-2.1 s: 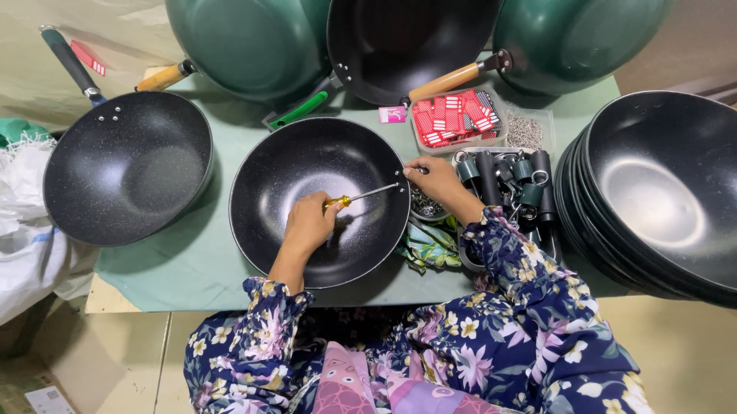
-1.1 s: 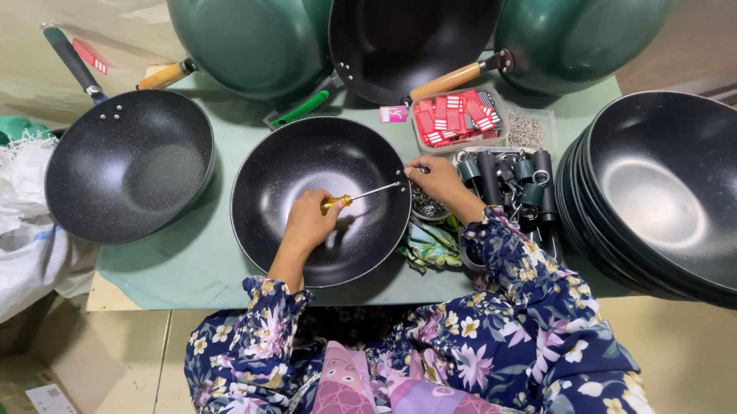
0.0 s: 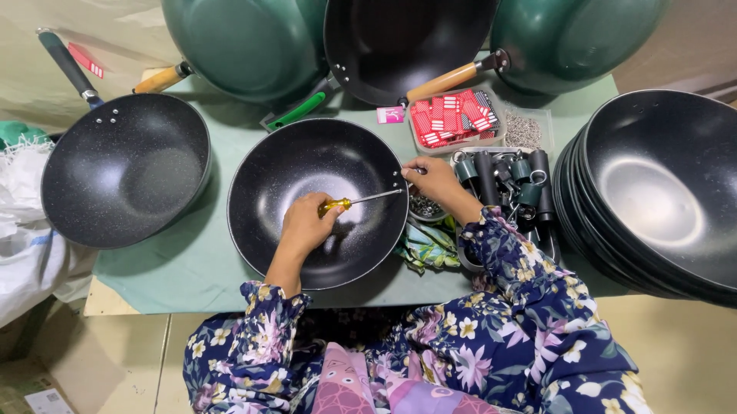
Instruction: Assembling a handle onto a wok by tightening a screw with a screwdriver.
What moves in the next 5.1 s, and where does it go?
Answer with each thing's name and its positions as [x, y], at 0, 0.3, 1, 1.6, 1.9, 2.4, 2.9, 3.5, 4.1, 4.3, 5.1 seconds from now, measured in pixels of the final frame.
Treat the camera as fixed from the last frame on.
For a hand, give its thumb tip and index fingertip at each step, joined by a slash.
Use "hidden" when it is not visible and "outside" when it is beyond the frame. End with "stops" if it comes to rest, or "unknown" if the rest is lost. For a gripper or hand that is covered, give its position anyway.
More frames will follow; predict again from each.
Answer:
yellow-handled screwdriver: [348, 202] [347, 203] [347, 205] [347, 205] [346, 205] [347, 202] [344, 200] [383, 197] [486, 223] [477, 225] [473, 223]
left hand: [340, 209]/[333, 207] [341, 211]/[333, 206] [341, 207]/[333, 206] [342, 212]/[334, 210] [343, 215]/[335, 205] [345, 212]/[337, 203] [343, 210]/[333, 202] [375, 208]/[378, 200] [482, 226]/[473, 218] [472, 229]/[461, 218] [458, 247]/[459, 224]
right hand: [405, 171]/[404, 168] [404, 172]/[402, 169] [405, 172]/[403, 169] [404, 172]/[403, 168] [404, 172]/[403, 169] [404, 172]/[402, 169] [407, 170]/[406, 166] [448, 156]/[442, 143] [484, 213]/[481, 202] [474, 221]/[472, 207] [465, 218]/[463, 206]

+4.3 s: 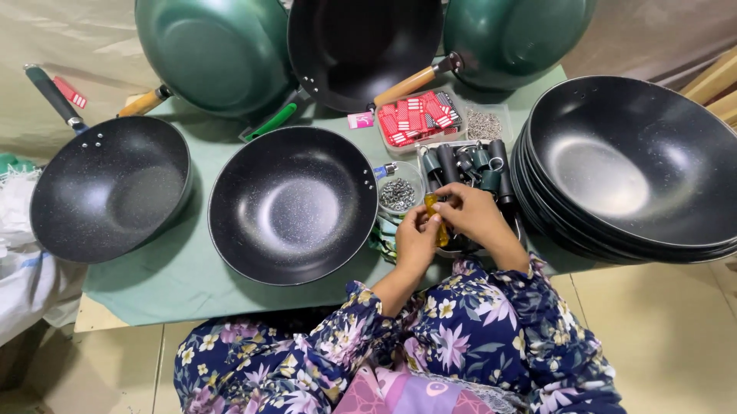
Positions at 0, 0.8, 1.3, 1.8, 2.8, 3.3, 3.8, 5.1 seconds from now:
black tubular wok handle: [448, 166] [448, 166] [448, 166] [453, 174] [352, 200] [356, 220] [364, 226] [378, 193]
left hand: [440, 215]/[431, 207] [426, 231]/[425, 210] [379, 229]/[384, 215] [440, 214]/[441, 199] [355, 219]/[335, 189] [350, 231]/[339, 209] [355, 233]/[347, 216] [352, 195]/[361, 197]
right hand: [439, 206]/[438, 194] [433, 206]/[431, 194] [469, 174]/[466, 167] [455, 190]/[465, 175] [363, 242]/[351, 202] [359, 233]/[339, 207] [362, 235]/[344, 203] [355, 205]/[357, 182]

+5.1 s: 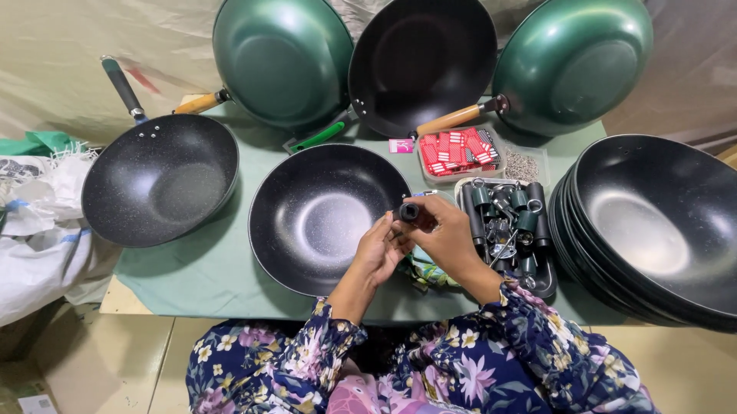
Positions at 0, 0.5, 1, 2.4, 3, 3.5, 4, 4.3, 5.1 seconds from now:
black tubular wok handle: [416, 216] [391, 211] [448, 185] [480, 210] [476, 213] [480, 210] [481, 206] [477, 213] [476, 214]
left hand: [389, 214]/[397, 217] [365, 201]/[355, 190] [412, 210]/[410, 203] [423, 222]/[423, 209] stops
right hand: [399, 225]/[405, 202] [404, 227]/[408, 205] [436, 187]/[444, 180] [475, 223]/[469, 201] [476, 221]/[465, 207] [478, 221]/[469, 201] [477, 217]/[469, 195] [477, 220]/[466, 206] [478, 217]/[464, 209]

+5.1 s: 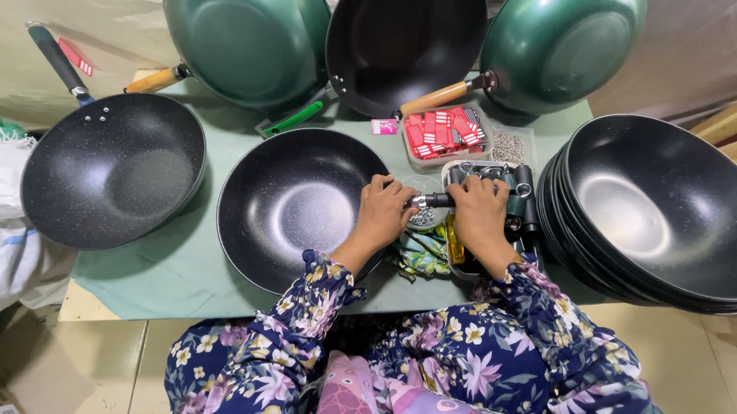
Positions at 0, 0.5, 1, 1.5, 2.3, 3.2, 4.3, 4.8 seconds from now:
right hand: [466, 203]/[452, 194] [462, 205]/[453, 185] [465, 209]/[453, 193] [465, 209]/[439, 190] [442, 208]/[440, 194] [452, 194]/[444, 178] [444, 203]/[440, 195] [434, 217]/[432, 198]

